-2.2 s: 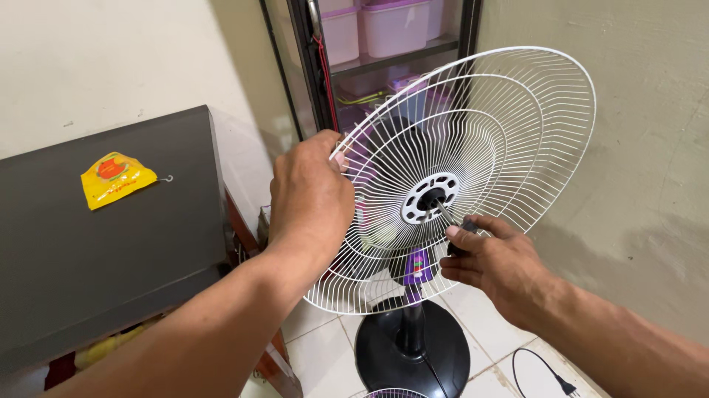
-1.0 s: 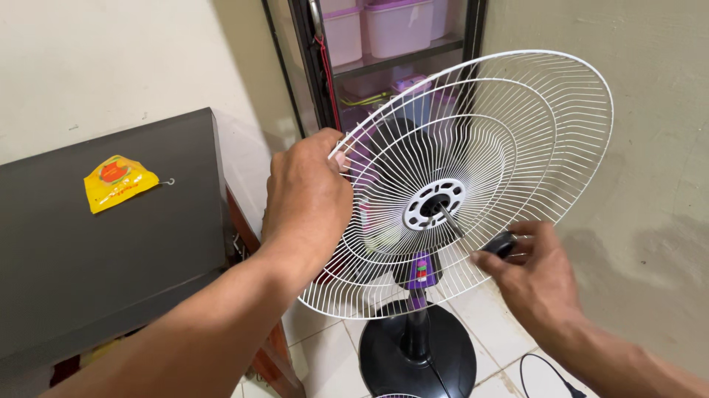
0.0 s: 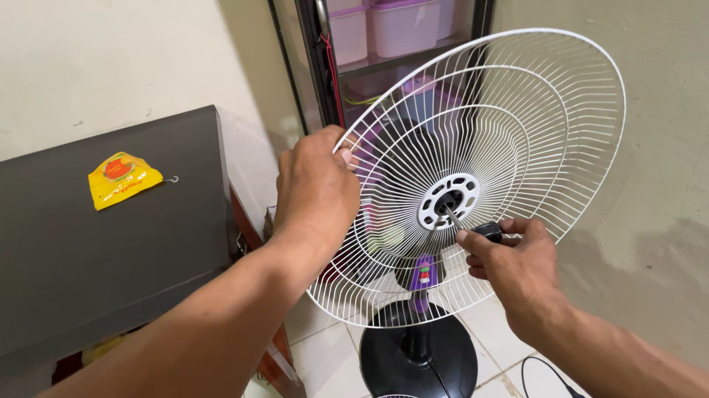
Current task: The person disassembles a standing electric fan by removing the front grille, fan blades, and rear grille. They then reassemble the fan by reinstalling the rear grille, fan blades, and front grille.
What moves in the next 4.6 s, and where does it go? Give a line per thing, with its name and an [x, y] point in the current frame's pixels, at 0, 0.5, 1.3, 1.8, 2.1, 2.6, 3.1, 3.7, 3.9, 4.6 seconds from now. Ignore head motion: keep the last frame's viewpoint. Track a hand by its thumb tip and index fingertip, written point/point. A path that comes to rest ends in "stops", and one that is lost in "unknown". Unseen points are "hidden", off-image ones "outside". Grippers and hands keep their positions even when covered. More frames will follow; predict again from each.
white wire rear fan grille: [462, 180] [455, 179] [446, 170] [442, 170] [445, 170] [444, 172] [446, 176] [448, 176] [449, 179] [428, 170]
black grille lock nut: [484, 234] [474, 235] [445, 196] [440, 199] [440, 199] [438, 198] [438, 203] [439, 201] [439, 202] [431, 191]
left hand: [344, 150]/[355, 156] [331, 151]/[346, 156] [328, 166]/[350, 145] [328, 167]/[350, 152] [327, 171]/[350, 149] [324, 166]/[349, 152] [326, 167]/[348, 154] [325, 163]/[346, 132] [323, 160]/[347, 127] [319, 137]/[334, 138]
right hand: [462, 235]/[500, 229] [452, 237]/[487, 225] [426, 202]/[459, 198] [466, 187]/[454, 205] [457, 196]/[430, 228] [458, 200]/[431, 230] [472, 206]/[462, 230] [431, 207]/[452, 206] [437, 207]/[448, 209] [453, 213]/[464, 186]

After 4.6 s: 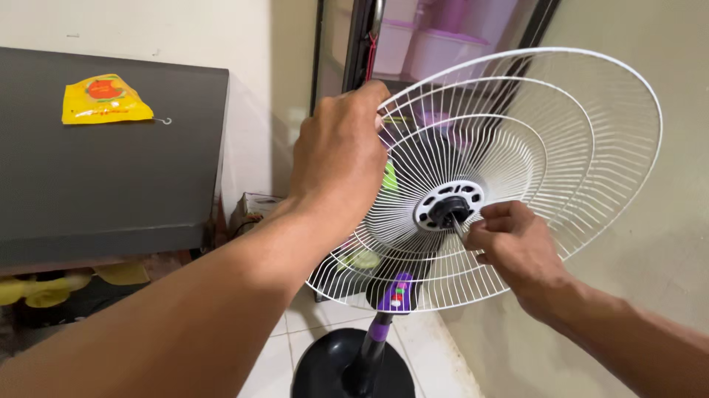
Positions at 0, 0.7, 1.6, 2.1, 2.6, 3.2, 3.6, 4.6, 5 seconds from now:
white wire rear fan grille: [471, 184] [478, 181] [474, 190] [462, 208] [464, 213] [467, 217] [468, 217] [396, 233] [396, 233]
black grille lock nut: [450, 211] [458, 213] [444, 205] [441, 211] [436, 214] [443, 219] [440, 222] [427, 240] [427, 240]
left hand: [369, 122]/[383, 127] [379, 119]/[394, 117] [341, 131]/[361, 93] [314, 161]/[335, 132] [304, 161]/[339, 137] [306, 164]/[333, 143] [308, 167]/[332, 146] [288, 334]/[261, 278] outside
right hand: [469, 238]/[482, 214] [449, 219]/[475, 210] [454, 194]/[441, 204] [439, 205]/[451, 212] [451, 197]/[437, 206] [439, 208]/[438, 214] [444, 206]/[443, 214] [647, 364]/[602, 368] outside

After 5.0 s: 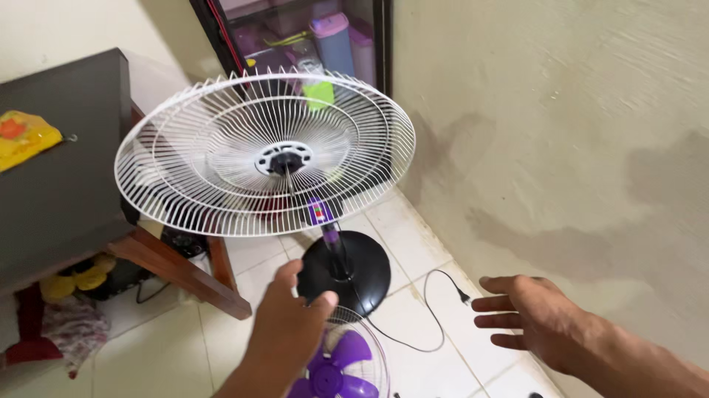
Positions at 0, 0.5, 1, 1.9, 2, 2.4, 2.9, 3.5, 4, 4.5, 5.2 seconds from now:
purple five-blade fan propeller: [329, 376] [329, 376] [329, 376] [329, 376] [329, 376] [325, 383] [332, 369] [378, 368] [419, 363] [442, 364] [432, 366]
black blade spinner cap: hidden hidden hidden hidden hidden hidden hidden hidden hidden [520, 394] outside
left hand: [333, 291]/[298, 259] outside outside [320, 369]/[307, 357] [322, 378]/[310, 370] [336, 385]/[336, 390] [325, 369]/[310, 344] [364, 363]/[354, 357] [404, 360]/[394, 350] [429, 367]/[415, 359] [418, 375]/[409, 372]
right hand: [491, 283]/[483, 291] outside outside [358, 361]/[364, 350] [360, 366]/[365, 356] [358, 390]/[358, 384] [373, 367]/[371, 369] [421, 356]/[422, 353] [479, 379]/[486, 373] outside/[528, 381] outside

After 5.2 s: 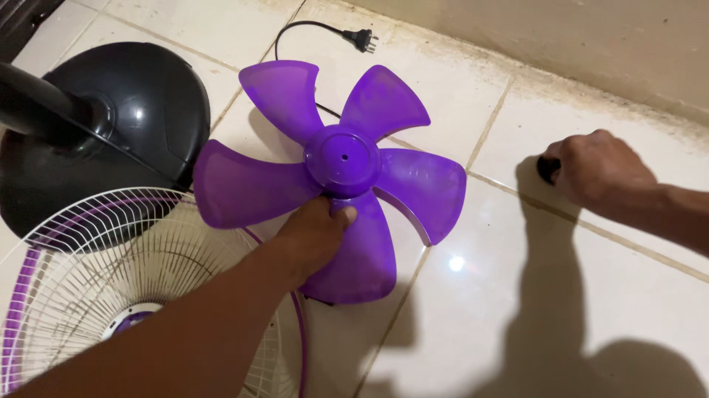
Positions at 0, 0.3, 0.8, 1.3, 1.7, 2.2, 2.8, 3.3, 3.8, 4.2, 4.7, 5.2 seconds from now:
purple five-blade fan propeller: [343, 160] [310, 142] outside hidden hidden hidden hidden hidden hidden hidden hidden hidden
black blade spinner cap: [548, 168] [485, 154] outside hidden hidden hidden hidden hidden hidden hidden hidden hidden
left hand: [351, 210]/[338, 215] [337, 186]/[324, 184] outside unknown
right hand: [566, 167]/[548, 164] [495, 152]/[494, 149] outside unknown

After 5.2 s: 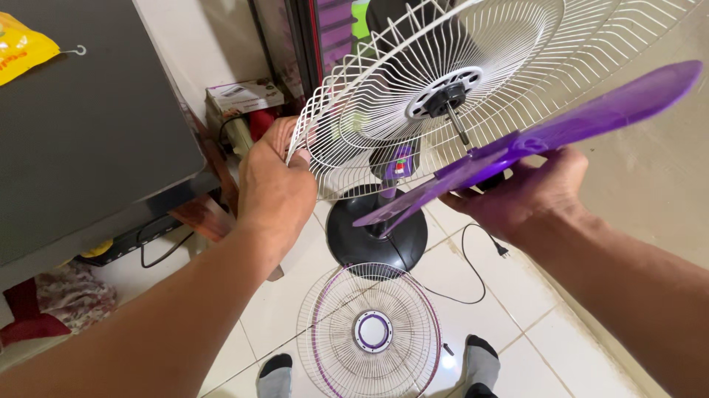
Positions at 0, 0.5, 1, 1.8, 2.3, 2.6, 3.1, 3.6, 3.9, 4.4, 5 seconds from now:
white wire rear fan grille: [452, 82] [452, 81] [443, 79] [447, 82] [453, 76] [452, 70] [443, 67] [453, 66] [447, 65] [451, 64] [471, 50]
purple five-blade fan propeller: [482, 164] [479, 153] [470, 125] [467, 124] [466, 118] [473, 112] [490, 156] [498, 143] [485, 140] [488, 118] [475, 114]
black blade spinner cap: [491, 180] [481, 176] [474, 151] [466, 185] [477, 146] [489, 134] [504, 179] [505, 167] [498, 162] [494, 142] [485, 141]
left hand: [302, 152]/[312, 127] [297, 157]/[307, 128] [298, 176]/[311, 138] [318, 174]/[315, 138] [311, 163]/[319, 141] [314, 155]/[318, 137] [303, 153]/[314, 121] [312, 160]/[322, 132] [319, 150]/[326, 132] [322, 171]/[328, 141] [346, 199]/[305, 170]
right hand: [555, 139]/[492, 146] [528, 130]/[481, 136] [515, 97]/[472, 102] [456, 149]/[464, 149] [428, 148]/[486, 116] [435, 145]/[492, 112] [454, 181]/[505, 143] [468, 170]/[507, 130] [454, 169]/[498, 130] [442, 156]/[519, 94] [437, 151]/[495, 99]

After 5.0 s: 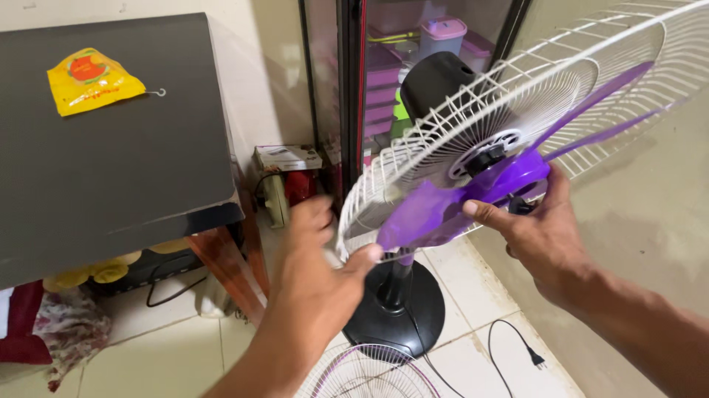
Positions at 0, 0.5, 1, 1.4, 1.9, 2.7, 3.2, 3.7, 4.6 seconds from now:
purple five-blade fan propeller: [510, 177] [498, 172] [517, 172] [522, 167] [519, 160] [519, 160] [522, 164] stops
black blade spinner cap: [521, 206] [514, 192] [564, 224] [520, 205] [511, 191] stops
left hand: [367, 241]/[330, 207] [506, 207]/[468, 174] [495, 148]/[469, 179] [498, 146]/[471, 181] [493, 145]/[471, 179] [490, 147]/[471, 182] [490, 149]/[465, 181] [493, 148]/[470, 181] [491, 152]/[476, 195]
right hand: [467, 209]/[531, 167] [485, 202]/[511, 171] [575, 187]/[551, 206] [540, 185]/[525, 200] [525, 193]/[514, 192] [514, 193]/[514, 187] [521, 189]/[516, 184] [530, 200]/[540, 193] [536, 192]/[535, 186]

